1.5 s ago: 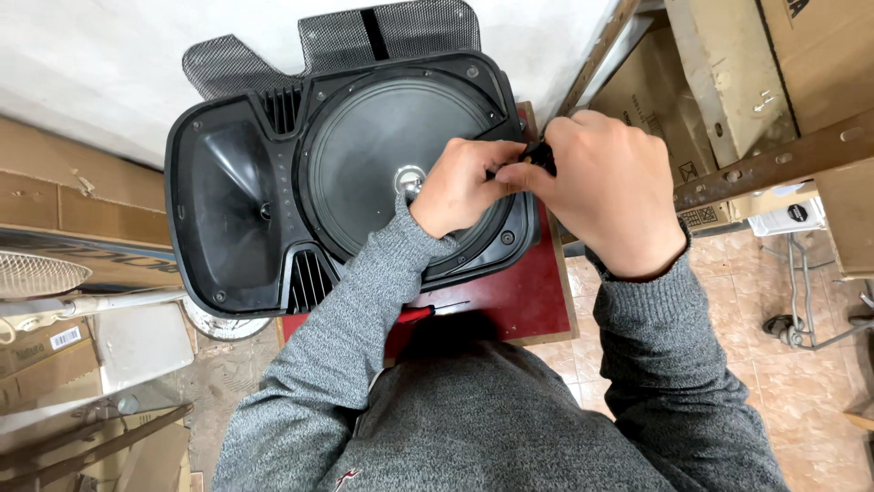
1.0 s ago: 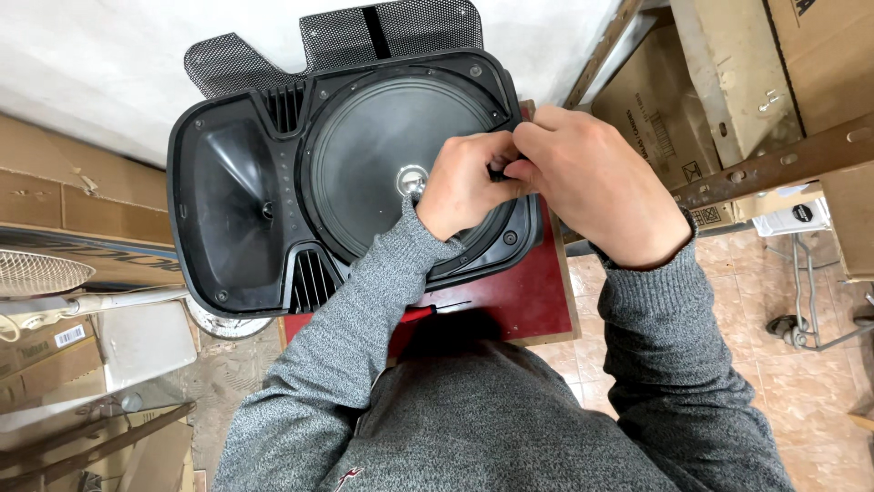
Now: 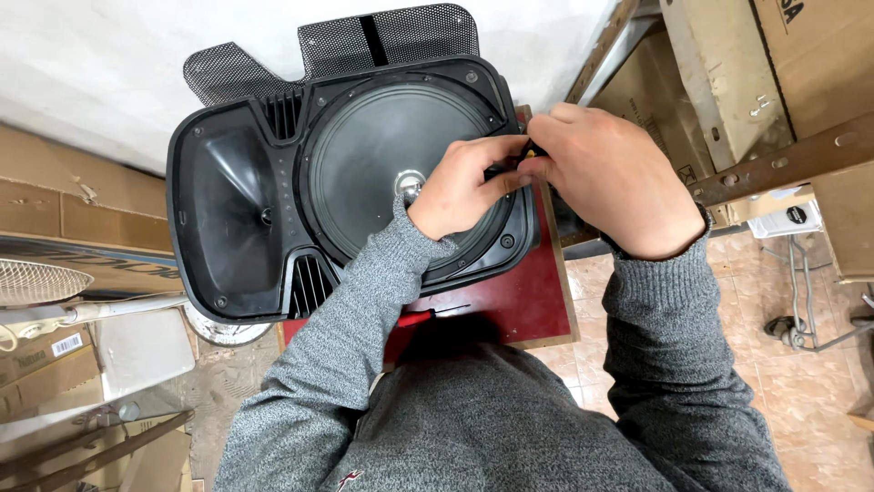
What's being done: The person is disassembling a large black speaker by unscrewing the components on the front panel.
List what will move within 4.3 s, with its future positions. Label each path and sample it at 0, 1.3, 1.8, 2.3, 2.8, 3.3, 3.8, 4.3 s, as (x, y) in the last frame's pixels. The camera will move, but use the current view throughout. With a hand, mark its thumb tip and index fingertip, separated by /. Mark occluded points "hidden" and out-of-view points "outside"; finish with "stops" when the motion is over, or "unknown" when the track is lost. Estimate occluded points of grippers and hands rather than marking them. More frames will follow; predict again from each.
black and yellow screwdriver: (527, 154) (507, 166) (526, 170) (503, 169) (519, 158) (514, 166) stops
left hand: (532, 174)/(537, 154) (525, 189)/(519, 173) (517, 194)/(535, 162) (518, 193)/(515, 176) (516, 185)/(510, 170) (524, 184)/(527, 159) (529, 183)/(529, 163) (529, 186)/(527, 168)
right hand: (534, 158)/(560, 161) (506, 178)/(539, 174) (489, 169)/(557, 183) (503, 177)/(538, 174) (495, 163)/(557, 177) (526, 176)/(545, 176) (518, 157)/(555, 169) (519, 176)/(537, 171)

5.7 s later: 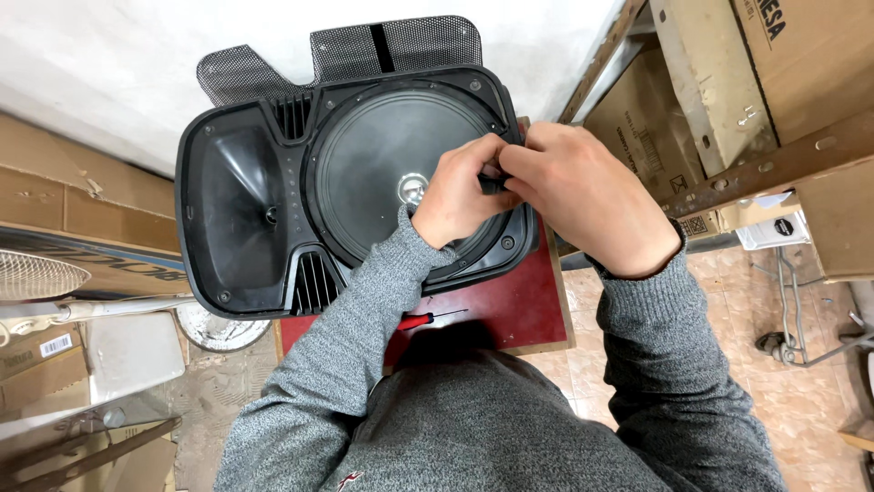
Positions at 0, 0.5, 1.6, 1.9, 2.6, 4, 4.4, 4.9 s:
black and yellow screwdriver: (497, 180) (499, 175) (506, 166) (504, 168) (525, 157) (501, 169) (511, 168) (501, 171)
left hand: (520, 197)/(511, 170) (526, 187)/(526, 166) (512, 187)/(522, 165) (525, 184)/(515, 166) (522, 182)/(527, 156) (525, 186)/(516, 169) (522, 184)/(524, 156) (523, 189)/(519, 165)
right hand: (515, 174)/(533, 179) (531, 185)/(517, 181) (511, 175)/(526, 164) (519, 166)/(538, 169) (515, 161)/(558, 164) (523, 169)/(543, 175) (524, 175)/(516, 158) (519, 175)/(528, 170)

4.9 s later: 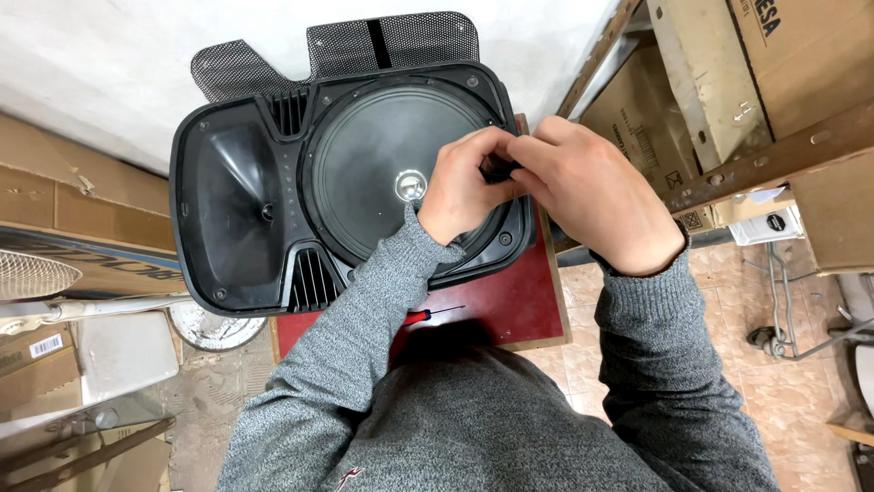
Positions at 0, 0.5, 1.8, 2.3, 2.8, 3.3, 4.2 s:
black and yellow screwdriver: (501, 165) (522, 160) (499, 165) (500, 170) (501, 169) (495, 164) (500, 161)
right hand: (520, 169)/(528, 164) (525, 169)/(538, 153) (521, 162)/(534, 166) (534, 173)/(509, 162) (528, 167)/(534, 176) (543, 167)/(518, 160) (533, 171)/(502, 150)

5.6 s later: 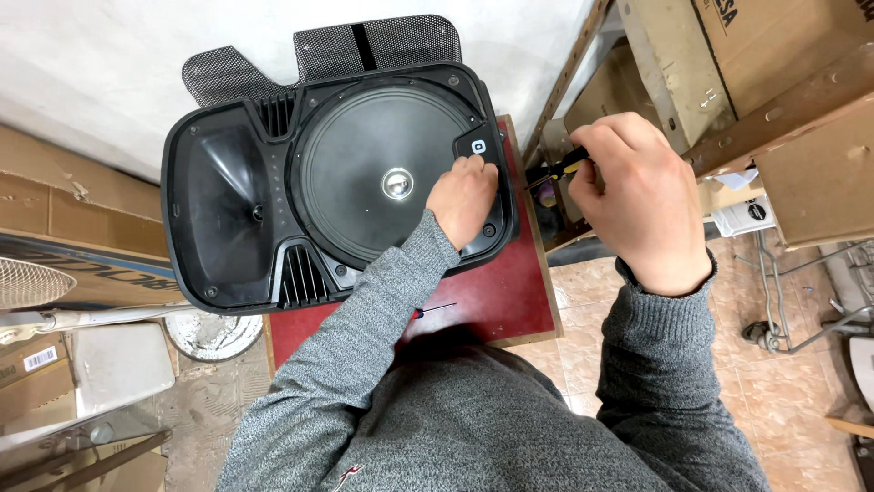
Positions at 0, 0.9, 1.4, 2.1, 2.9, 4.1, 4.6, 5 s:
black and yellow screwdriver: (564, 163) (560, 183) (431, 299) (402, 306) (427, 302) hidden hidden hidden
small metal screw: hidden hidden (379, 321) hidden hidden hidden hidden (326, 399)
small dark metal screw: hidden hidden hidden (366, 323) (366, 323) hidden hidden (377, 357)
left hand: (484, 187)/(481, 187) (469, 177)/(462, 187) (371, 320)/(376, 320) (380, 349)/(375, 348) (371, 346)/(368, 344) (378, 343)/(373, 345) (364, 351)/(361, 353) (327, 391)/(325, 387)
right hand: (596, 168)/(579, 140) (591, 188)/(573, 158) (444, 288)/(416, 270) (414, 296)/(389, 288) (428, 302)/(403, 288) (380, 323)/(379, 330) (376, 325)/(374, 322) (357, 361)/(357, 358)

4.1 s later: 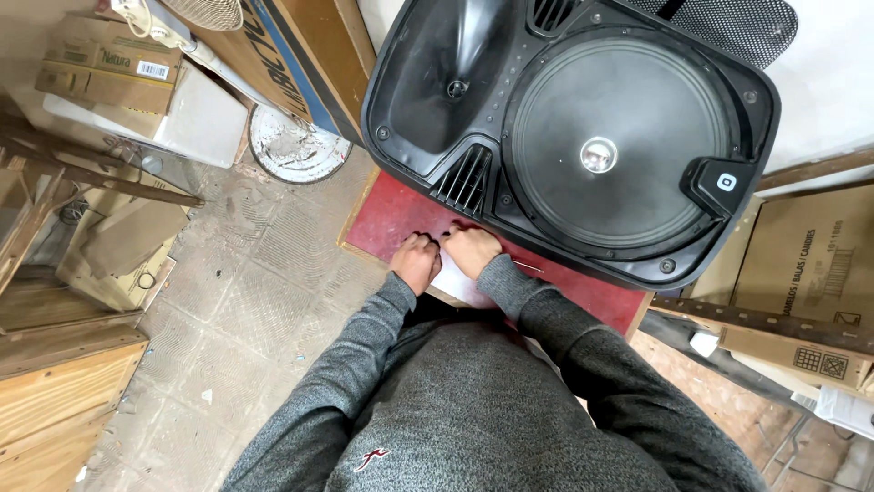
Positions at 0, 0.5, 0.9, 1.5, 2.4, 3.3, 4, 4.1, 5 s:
black and yellow screwdriver: hidden hidden hidden (604, 326) (598, 285) (584, 325) (465, 273) (461, 271) (469, 284)
small metal screw: hidden hidden (453, 278) (552, 307) (546, 259) (538, 270) hidden hidden hidden
small dark metal screw: hidden hidden (470, 272) (573, 310) (572, 270) (558, 277) hidden hidden hidden
left hand: (437, 257)/(433, 255) (450, 257)/(447, 257) (464, 272)/(455, 267) (563, 308)/(547, 296) (547, 263)/(547, 255) (535, 270)/(553, 256) (446, 220)/(448, 218) (436, 225)/(433, 222) (446, 249)/(439, 247)
right hand: (457, 243)/(450, 247) (449, 241)/(448, 237) (449, 262)/(451, 259) (559, 294)/(566, 293) (559, 276)/(562, 280) (563, 286)/(560, 286) (468, 274)/(471, 277) (467, 271)/(470, 272) (464, 244)/(460, 245)

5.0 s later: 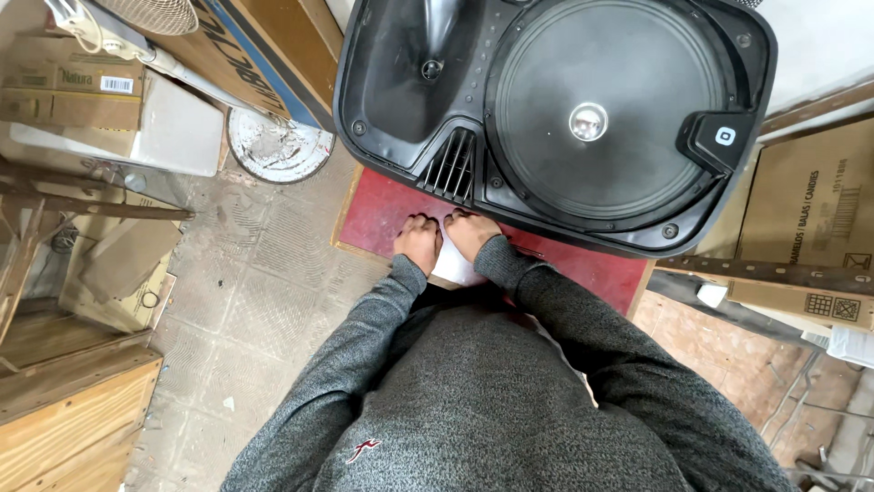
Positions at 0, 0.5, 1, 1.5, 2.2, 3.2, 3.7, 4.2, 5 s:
black and yellow screwdriver: (465, 270) (471, 276) (606, 299) (663, 292) (584, 70) (526, 49) (522, 53) (501, 79) (494, 97)
left hand: (439, 234)/(432, 232) (459, 250)/(452, 249) (441, 208)/(441, 211) (370, 209)/(370, 208) (429, 105)/(438, 96) (507, 88)/(503, 73) (504, 89)/(497, 80) (487, 97)/(483, 91) (470, 103)/(482, 93)
right hand: (457, 227)/(453, 228) (470, 280)/(462, 265) (585, 313)/(590, 297) (629, 291)/(630, 280) (582, 34)/(595, 69) (498, 33)/(522, 49) (494, 41)/(519, 51) (479, 73)/(498, 76) (473, 83)/(498, 95)

